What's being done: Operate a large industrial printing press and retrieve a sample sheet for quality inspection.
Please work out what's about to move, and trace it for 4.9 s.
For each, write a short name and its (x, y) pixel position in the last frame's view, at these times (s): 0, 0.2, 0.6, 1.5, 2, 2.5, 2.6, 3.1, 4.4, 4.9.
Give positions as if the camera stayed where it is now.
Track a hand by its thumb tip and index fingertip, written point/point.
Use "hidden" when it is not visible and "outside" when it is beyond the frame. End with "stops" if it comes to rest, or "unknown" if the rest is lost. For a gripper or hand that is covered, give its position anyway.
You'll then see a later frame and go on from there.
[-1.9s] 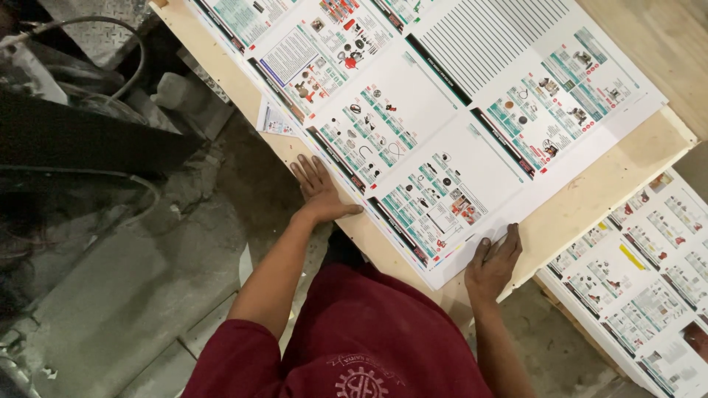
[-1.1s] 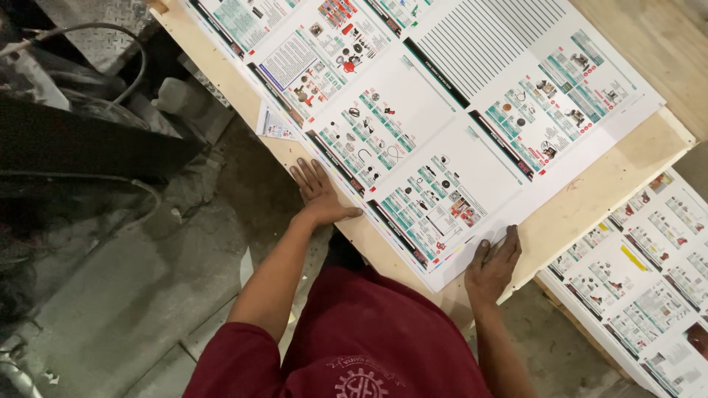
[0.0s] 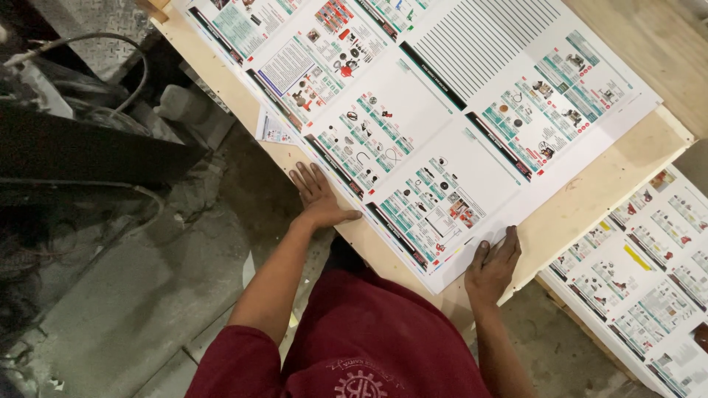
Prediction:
left hand: (360, 216)/(311, 167) (361, 216)/(312, 166) (358, 218)/(311, 169) (349, 215)/(302, 165) (349, 216)/(301, 167) (350, 216)/(302, 167) (350, 216)/(303, 167) (349, 216)/(302, 167) (347, 214)/(297, 166) (345, 215)/(296, 167)

